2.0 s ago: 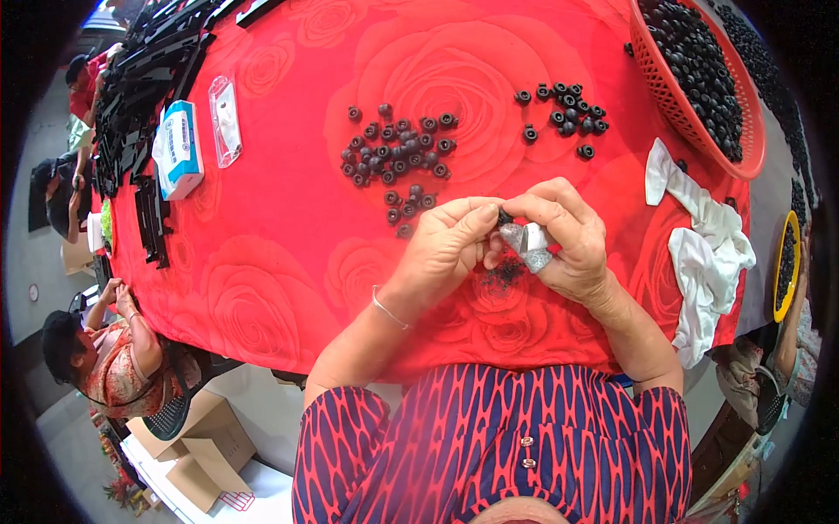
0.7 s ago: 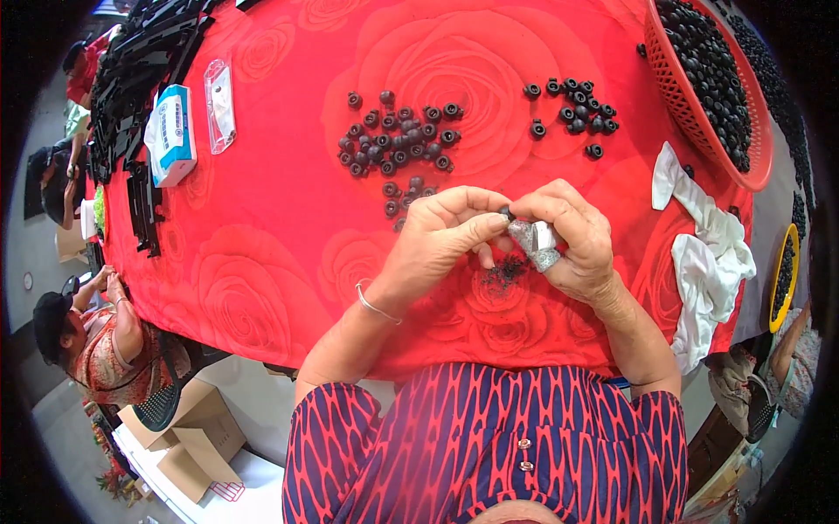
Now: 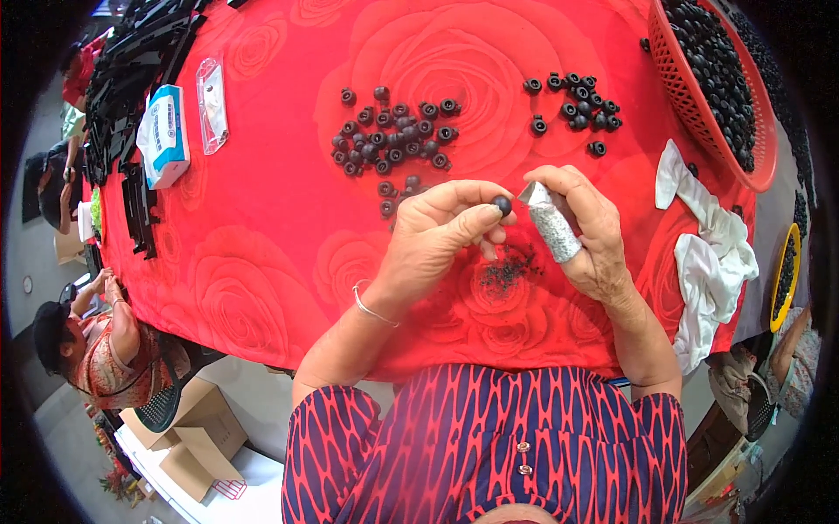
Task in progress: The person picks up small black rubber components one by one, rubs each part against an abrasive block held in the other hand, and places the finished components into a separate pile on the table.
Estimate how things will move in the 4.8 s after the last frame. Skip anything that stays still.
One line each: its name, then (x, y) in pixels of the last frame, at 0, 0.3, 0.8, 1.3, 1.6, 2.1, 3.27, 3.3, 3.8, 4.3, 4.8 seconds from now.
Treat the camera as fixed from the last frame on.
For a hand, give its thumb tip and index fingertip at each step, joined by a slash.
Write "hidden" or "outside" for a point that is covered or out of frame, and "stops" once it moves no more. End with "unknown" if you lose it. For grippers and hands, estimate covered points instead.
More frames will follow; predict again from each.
small black rubber cap: (502, 206) (504, 207) (506, 210) (509, 218) (509, 221) (513, 229) (505, 213) (505, 213) (506, 214) (506, 213) (510, 224)
white-wrapped metal scraping tool: (535, 195) (526, 198) (524, 199) (526, 205) (527, 208) (529, 214) (530, 200) (530, 200) (527, 208) (524, 215) (528, 237)
left hand: (488, 209)/(502, 193) (488, 209)/(504, 193) (490, 212)/(506, 194) (491, 216)/(506, 203) (489, 219)/(507, 208) (491, 222)/(514, 215) (488, 214)/(504, 195) (490, 215)/(504, 196) (495, 219)/(507, 199) (492, 215)/(505, 201) (494, 221)/(506, 209)
right hand: (535, 218)/(537, 178) (532, 222)/(529, 179) (531, 212)/(526, 182) (531, 220)/(525, 189) (537, 225)/(526, 194) (534, 229)/(524, 194) (530, 223)/(527, 184) (531, 221)/(528, 183) unknown

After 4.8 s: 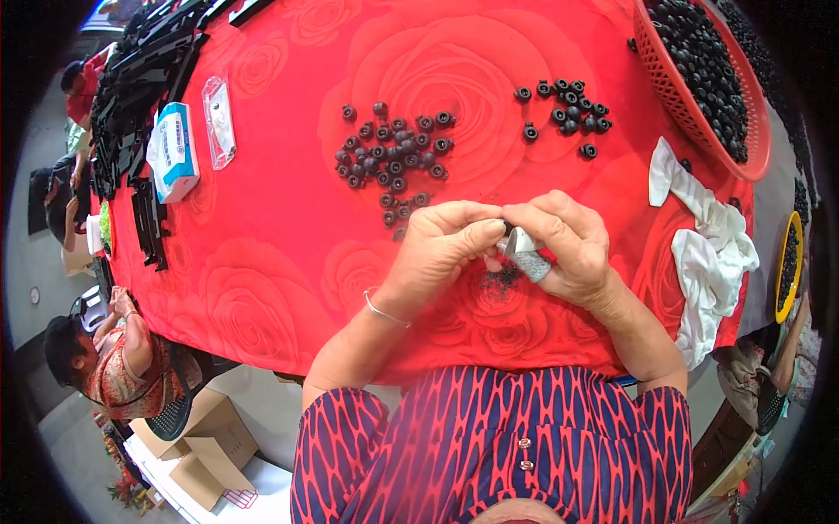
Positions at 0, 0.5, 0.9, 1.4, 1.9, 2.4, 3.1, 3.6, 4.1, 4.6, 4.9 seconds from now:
small black rubber cap: (506, 228) (507, 223) (506, 222) (508, 224) (498, 211) (507, 222) (497, 214) (511, 226) (437, 165) (428, 176) (423, 182)
small black rubber cap: (530, 132) (530, 132) (530, 132) (530, 132) (530, 132) (530, 132) (530, 132) (530, 132) (530, 132) (499, 204) (507, 241)
white-wrapped metal scraping tool: (523, 240) (539, 209) (524, 208) (524, 210) (520, 231) (526, 210) (544, 219) (531, 249) (552, 155) (513, 224) (526, 259)
left hand: (490, 225)/(502, 214) (491, 223)/(505, 212) (487, 223)/(504, 208) (492, 222)/(506, 211) (487, 216)/(499, 205) (494, 224)/(504, 209) (481, 213)/(496, 202) (493, 222)/(512, 217) (436, 175)/(428, 161) (475, 204)/(477, 189) (492, 232)/(504, 230)
right hand: (505, 251)/(509, 207) (527, 231)/(528, 184) (531, 226)/(522, 189) (533, 226)/(522, 192) (529, 239)/(519, 211) (531, 225)/(526, 194) (525, 250)/(522, 207) (513, 250)/(519, 218) (537, 152)/(553, 138) (510, 214)/(509, 189) (518, 255)/(507, 223)

